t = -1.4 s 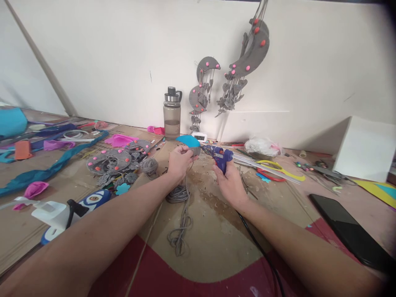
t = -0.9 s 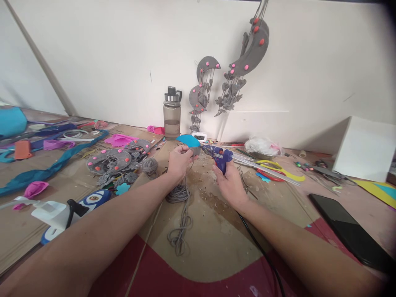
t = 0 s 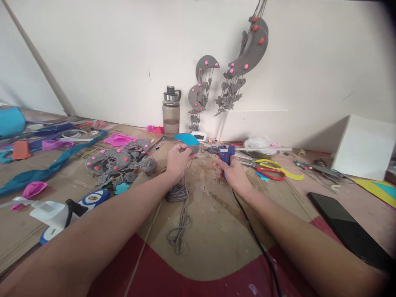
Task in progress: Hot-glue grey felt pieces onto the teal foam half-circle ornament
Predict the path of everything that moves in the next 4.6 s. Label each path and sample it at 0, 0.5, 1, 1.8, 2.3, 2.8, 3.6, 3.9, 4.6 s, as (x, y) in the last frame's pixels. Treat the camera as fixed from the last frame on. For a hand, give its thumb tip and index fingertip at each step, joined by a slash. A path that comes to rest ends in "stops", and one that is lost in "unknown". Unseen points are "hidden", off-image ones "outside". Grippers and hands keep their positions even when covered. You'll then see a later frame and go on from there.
teal foam ornament partly wrapped in grey: (188, 141) (203, 144) (206, 147) (207, 149) (208, 150) (207, 152) stops
blue hot glue gun: (224, 153) (218, 163) hidden hidden hidden hidden hidden hidden hidden
left hand: (193, 149)/(189, 149) (203, 153)/(201, 153) (208, 154)/(205, 155) (212, 155)/(205, 157) (212, 156)/(205, 158) (210, 156)/(204, 159) stops

